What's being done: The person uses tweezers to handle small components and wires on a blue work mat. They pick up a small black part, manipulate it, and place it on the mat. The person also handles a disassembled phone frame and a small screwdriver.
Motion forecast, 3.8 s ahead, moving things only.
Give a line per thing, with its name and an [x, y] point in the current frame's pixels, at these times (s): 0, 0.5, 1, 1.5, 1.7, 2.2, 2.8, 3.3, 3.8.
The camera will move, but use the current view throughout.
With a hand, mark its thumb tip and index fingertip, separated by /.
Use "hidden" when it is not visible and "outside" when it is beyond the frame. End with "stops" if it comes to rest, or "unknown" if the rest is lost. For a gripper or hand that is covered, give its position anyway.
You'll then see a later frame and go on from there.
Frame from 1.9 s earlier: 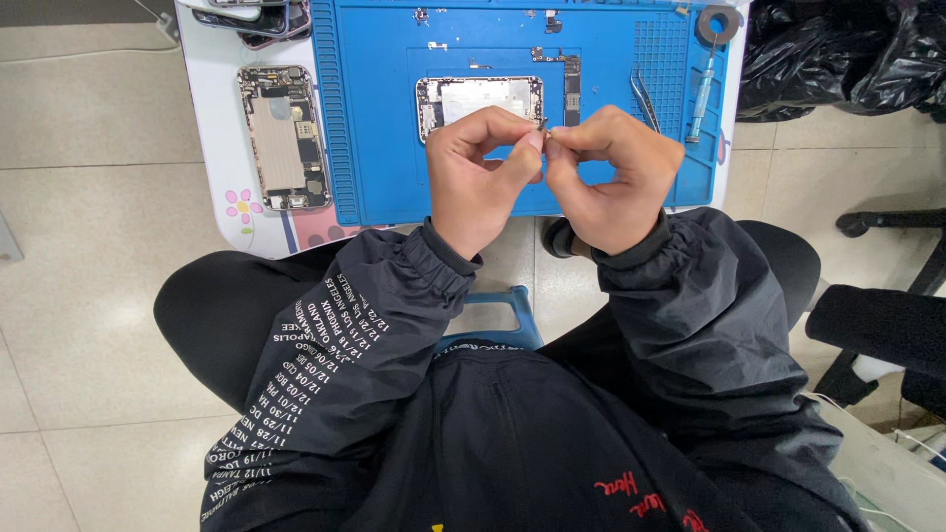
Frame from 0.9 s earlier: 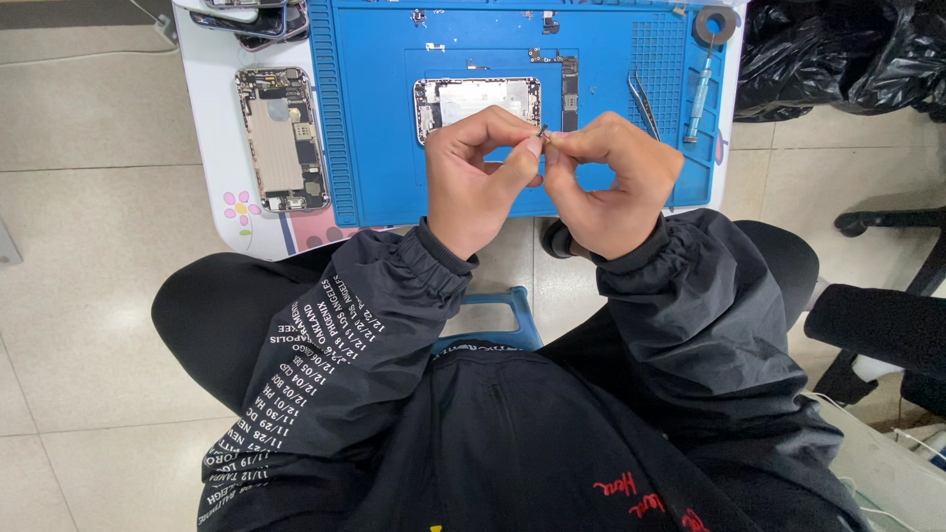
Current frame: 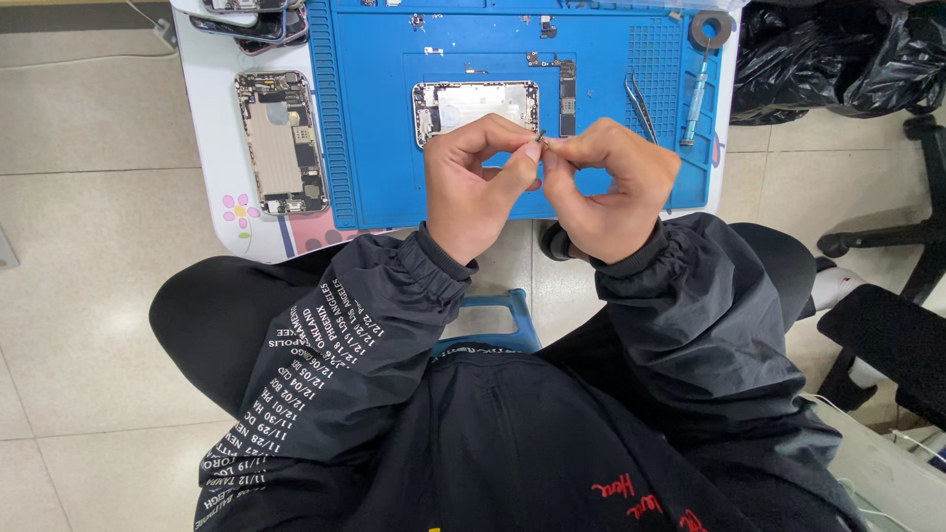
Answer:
left hand: [539, 147]/[541, 147] [537, 145]/[539, 146] [538, 146]/[540, 144] [539, 145]/[541, 141] [537, 144]/[539, 141] [540, 145]/[544, 144] [547, 146]/[555, 140] stops
right hand: [547, 141]/[549, 153] [545, 146]/[552, 159] [553, 142]/[557, 150] [552, 142]/[558, 151] [546, 144]/[555, 155] [551, 144]/[560, 155] [554, 146]/[564, 152] stops

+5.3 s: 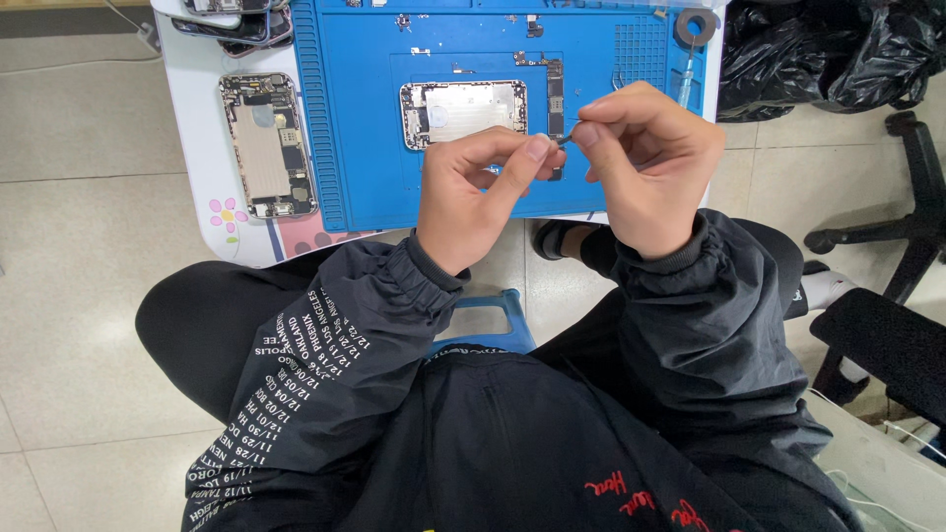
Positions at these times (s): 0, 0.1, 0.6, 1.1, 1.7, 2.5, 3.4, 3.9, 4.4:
small thin black phone part: [568, 137] [565, 138] [556, 138] [551, 139] [548, 141] [542, 146] [552, 133] [598, 117] [583, 126]
left hand: [542, 144]/[558, 155] [543, 142]/[547, 168] [548, 151]/[551, 153] [543, 154]/[548, 140] [540, 152]/[550, 143] [533, 156]/[542, 146] [534, 148]/[543, 135] [577, 211]/[588, 206] [558, 273]/[557, 274]
right hand: [581, 118]/[586, 119] [583, 119]/[586, 117] [565, 130]/[568, 134] [555, 127]/[559, 129] [558, 124]/[558, 125] [553, 133]/[545, 138] [565, 118]/[558, 118] [609, 100]/[612, 94] [596, 106]/[601, 101]

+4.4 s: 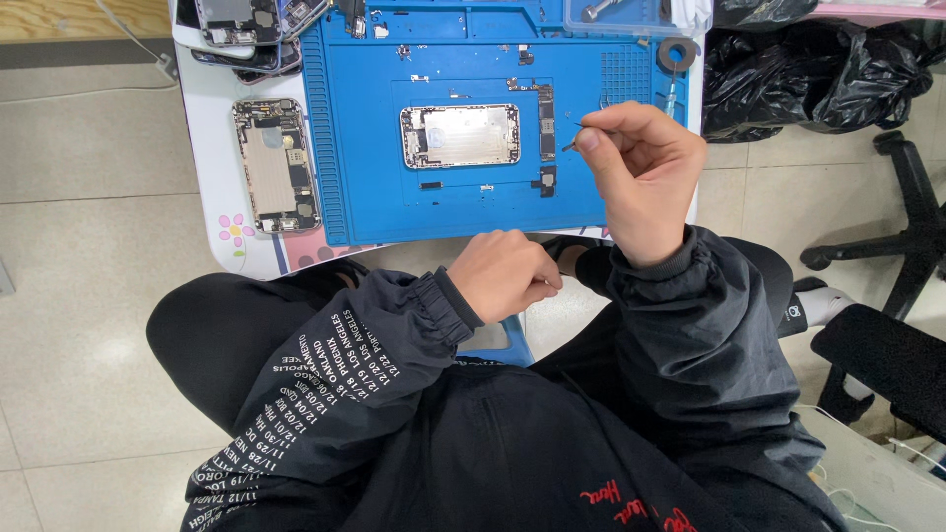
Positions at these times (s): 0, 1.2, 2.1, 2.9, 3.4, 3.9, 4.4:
small thin black phone part: [571, 145] [530, 171] [529, 165] [539, 162] [563, 152] [564, 152] [572, 145]
left hand: [552, 284]/[551, 286] [525, 180]/[534, 175] [523, 180]/[526, 177] [520, 171]/[534, 170] [570, 237]/[582, 230] [567, 322]/[560, 325] [550, 183]/[557, 168]
right hand: [581, 126]/[586, 122] [535, 159]/[534, 162] [532, 157]/[529, 163] [558, 147]/[555, 148] [575, 136]/[580, 130] [573, 140]/[578, 132] [583, 136]/[586, 130]

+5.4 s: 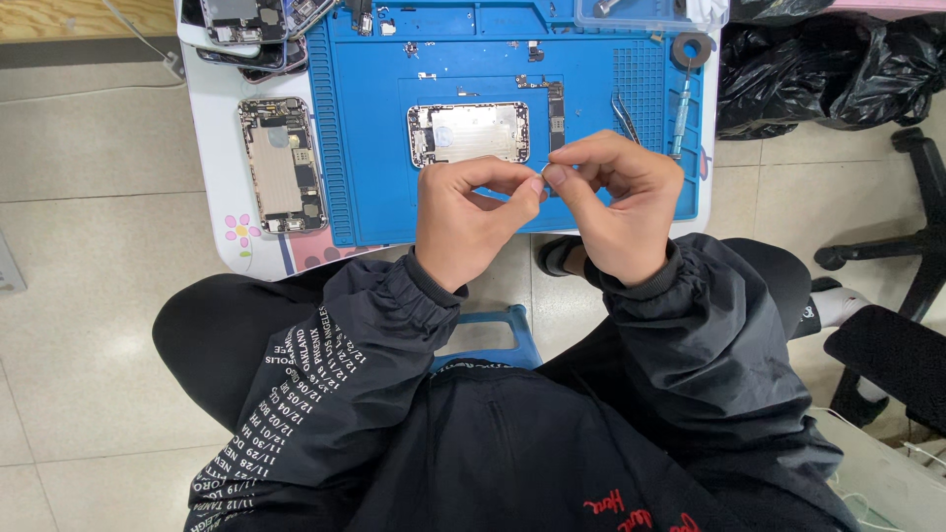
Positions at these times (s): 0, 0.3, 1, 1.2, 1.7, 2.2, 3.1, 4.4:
small thin black phone part: [542, 173] [541, 177] [538, 179] [542, 175] [547, 166] [546, 163] [546, 160] [519, 145]
left hand: [540, 184]/[544, 177] [536, 185]/[546, 179] [530, 188]/[539, 182] [527, 183]/[543, 180] [541, 179]/[544, 170] [534, 172]/[543, 168] [540, 175]/[547, 162] [511, 153]/[514, 142]
right hand: [549, 166]/[553, 159] [545, 163]/[550, 155] [547, 165]/[550, 162] [555, 162]/[560, 157] [554, 158]/[559, 159] [692, 7]/[686, 2] [717, 59]/[716, 53] [701, 72]/[704, 61]

